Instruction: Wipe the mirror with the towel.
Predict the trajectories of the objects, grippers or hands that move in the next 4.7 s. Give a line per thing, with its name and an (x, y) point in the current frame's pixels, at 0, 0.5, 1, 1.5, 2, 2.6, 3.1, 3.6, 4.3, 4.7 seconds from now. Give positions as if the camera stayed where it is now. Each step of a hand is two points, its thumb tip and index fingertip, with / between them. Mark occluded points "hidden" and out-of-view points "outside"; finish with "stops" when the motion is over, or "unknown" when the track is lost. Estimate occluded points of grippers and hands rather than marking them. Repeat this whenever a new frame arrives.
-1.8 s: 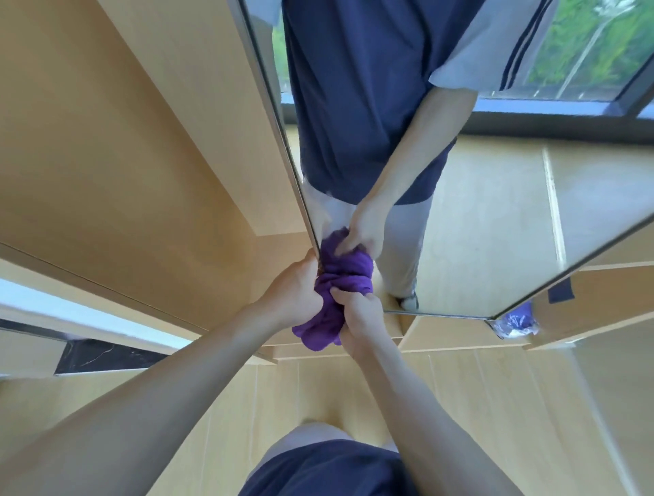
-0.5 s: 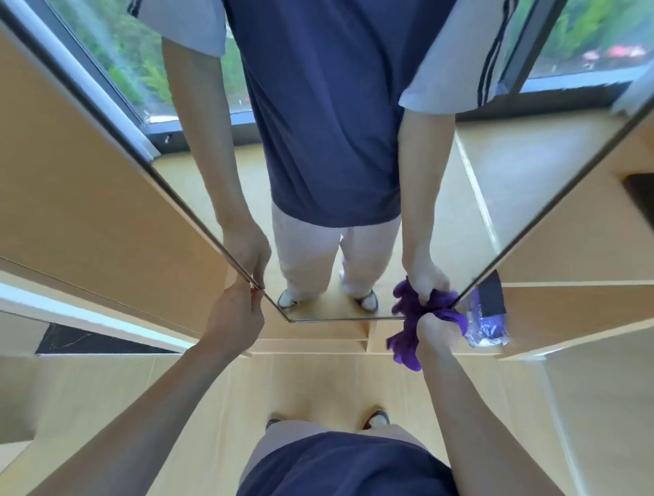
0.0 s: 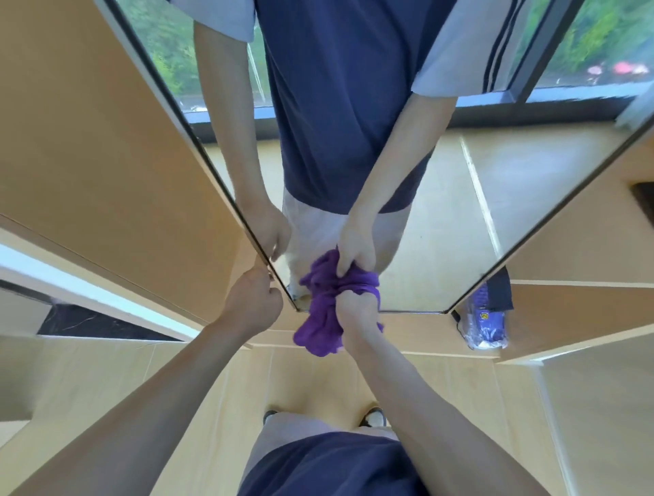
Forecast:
purple towel: (323, 322) (286, 324) (346, 331) (411, 329) (304, 325) (315, 319) (449, 301) (590, 201) (508, 271) (474, 298)
full-length framed mirror: (373, 153) (371, 147) (368, 139) (380, 142) (392, 156) (396, 147) (372, 108) (378, 105) (381, 118) (385, 121)
left hand: (264, 290)/(267, 273) (272, 286)/(275, 270) (275, 276)/(265, 269) (268, 299)/(268, 266) (264, 303)/(289, 268) (280, 292)/(275, 288) (275, 286)/(278, 284) (272, 286)/(273, 282) (271, 280)/(271, 272) (271, 277)/(273, 268)
right hand: (346, 306)/(337, 296) (295, 315)/(288, 297) (357, 316)/(344, 302) (416, 309)/(411, 305) (331, 318)/(323, 307) (329, 311)/(328, 303) (487, 281)/(498, 271) (589, 206)/(592, 207) (523, 251)/(517, 273) (483, 291)/(482, 296)

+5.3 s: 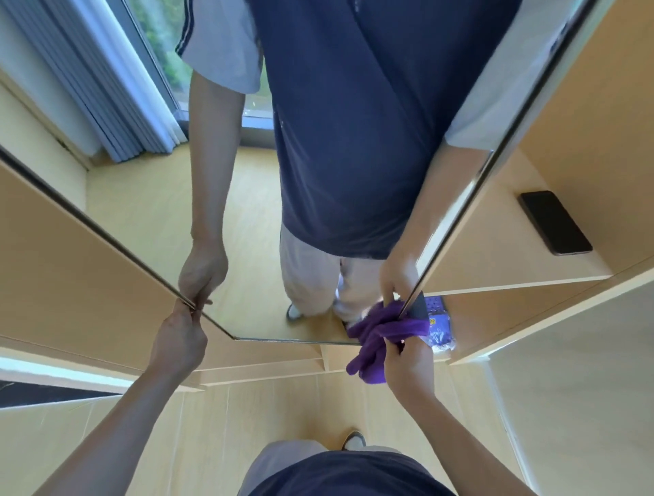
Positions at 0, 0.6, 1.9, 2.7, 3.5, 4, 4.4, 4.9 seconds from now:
purple towel: (380, 346) (366, 352) (209, 378) (173, 320) (55, 217) (105, 262) outside outside
full-length framed mirror: (296, 164) (269, 207) (132, 298) outside stops
left hand: (192, 317)/(193, 311) (193, 335)/(195, 337) (186, 377)/(196, 344) (146, 324)/(147, 312) (5, 151)/(11, 192) (95, 216)/(103, 240) outside outside
right hand: (391, 340)/(387, 351) (376, 340)/(374, 336) (220, 378)/(224, 362) (178, 326)/(176, 312) (98, 233)/(59, 257) (128, 252)/(114, 279) outside outside

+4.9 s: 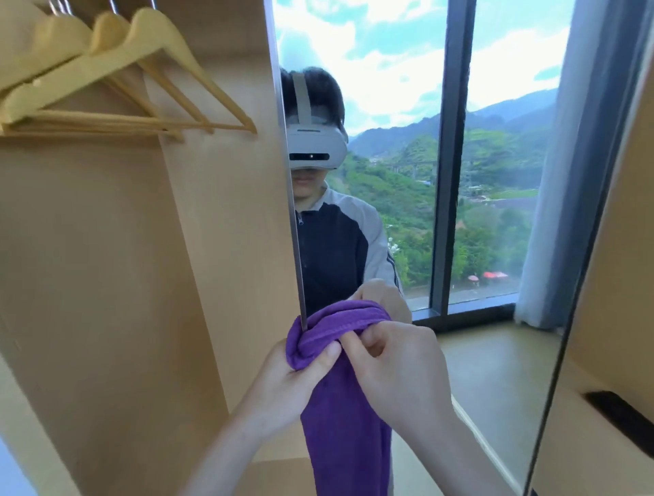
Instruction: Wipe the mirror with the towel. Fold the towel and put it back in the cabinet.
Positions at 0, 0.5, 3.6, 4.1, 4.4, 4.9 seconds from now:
purple towel: (339, 394) (345, 210) hidden hidden hidden (588, 470)
full-length framed mirror: (429, 256) (429, 256) hidden hidden hidden (458, 313)
left hand: (339, 336)/(348, 322) (302, 17)/(328, 45) unknown
right hand: (342, 330)/(366, 376) (324, 47)/(342, 50) unknown

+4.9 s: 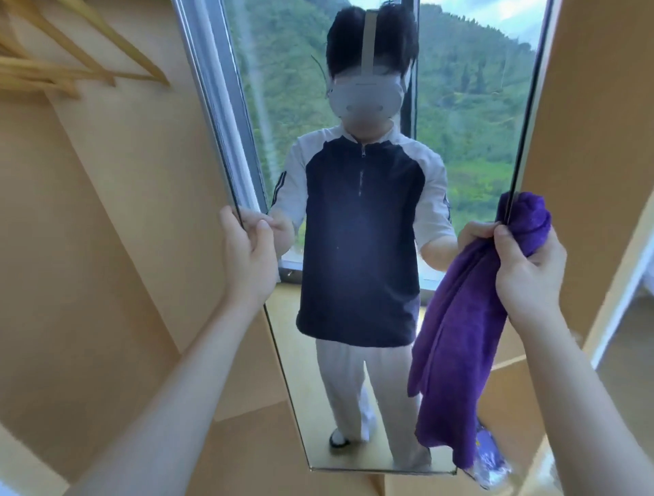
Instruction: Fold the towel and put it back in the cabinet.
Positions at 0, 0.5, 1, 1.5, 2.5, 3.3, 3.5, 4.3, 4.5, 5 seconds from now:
purple towel: (470, 322) (472, 372) (438, 398) (400, 402) (397, 320) (380, 345) (374, 351) (211, 480) outside (219, 484)
full-length framed mirror: (373, 225) (367, 248) (347, 243) (323, 242) (352, 202) (346, 207) (308, 274) stops
left hand: (259, 226)/(255, 222) (298, 220)/(255, 194) (382, 333)/(351, 267) (390, 383)/(371, 303) (361, 301)/(353, 266) (352, 300)/(343, 271) (337, 323)/(354, 321) (208, 409)/(225, 420) (201, 415)/(209, 438) (151, 450)/(165, 443)
right hand: (505, 226)/(507, 219) (511, 267)/(501, 268) (477, 313)/(472, 304) (411, 316)/(410, 300) (362, 261)/(375, 265) (366, 294)/(356, 284) (368, 301)/(348, 289) (286, 406)/(293, 388) (231, 437)/(237, 447) (311, 422)/(294, 422)

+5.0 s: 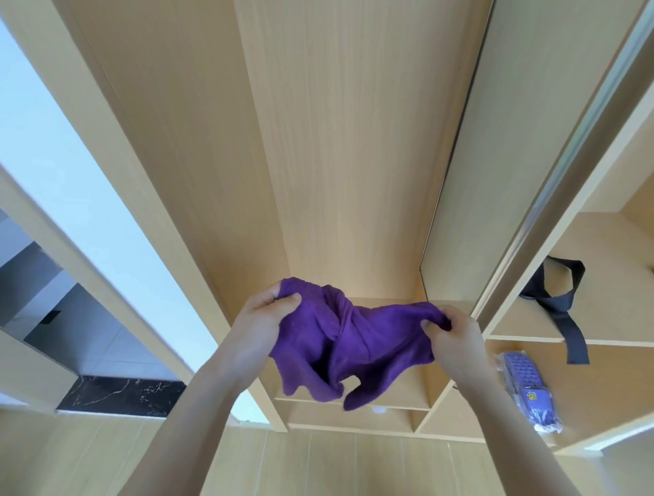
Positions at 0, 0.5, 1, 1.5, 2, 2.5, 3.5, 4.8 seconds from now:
purple towel: (347, 343) (353, 351) (320, 374) (333, 379) (336, 375) (349, 367) (334, 399) (351, 364)
left hand: (300, 295)/(315, 294) (314, 362)/(292, 347) (333, 333)/(330, 353) (330, 353)/(312, 360) (351, 300)/(343, 313) (337, 309)/(350, 285) (282, 390)/(307, 357) (275, 295)/(277, 286)
right hand: (429, 324)/(417, 318) (383, 269)/(362, 263) (353, 295)/(345, 289) (380, 322)/(385, 334) (378, 337)/(385, 342) (369, 438)/(361, 456) (386, 359)/(383, 369) (447, 341)/(449, 350)

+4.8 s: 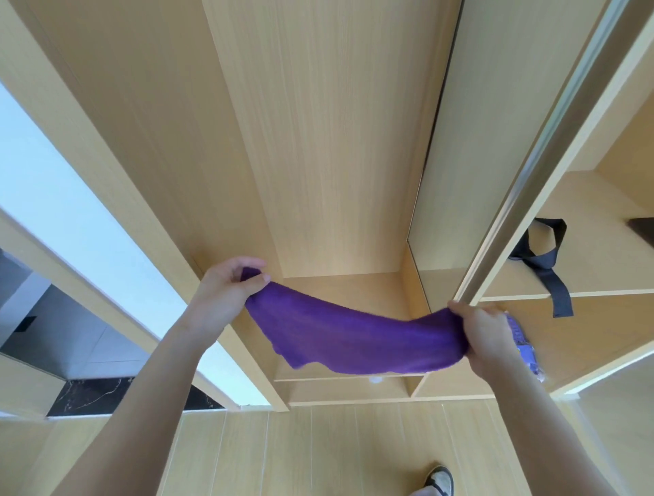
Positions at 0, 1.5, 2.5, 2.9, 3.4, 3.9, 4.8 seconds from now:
purple towel: (353, 337) (365, 332) (360, 321) (346, 339) (302, 302) (245, 324) (257, 329)
left hand: (269, 276)/(270, 266) (271, 281)/(282, 293) (326, 283)/(349, 280) (283, 301)/(309, 302) (252, 210)/(270, 205) (206, 290)/(234, 282) (195, 288)/(224, 277)
right hand: (445, 306)/(446, 315) (416, 271)/(424, 281) (397, 315)/(379, 291) (401, 289)/(394, 295) (369, 303)/(352, 286) (284, 350)/(271, 342) (309, 358)/(307, 363)

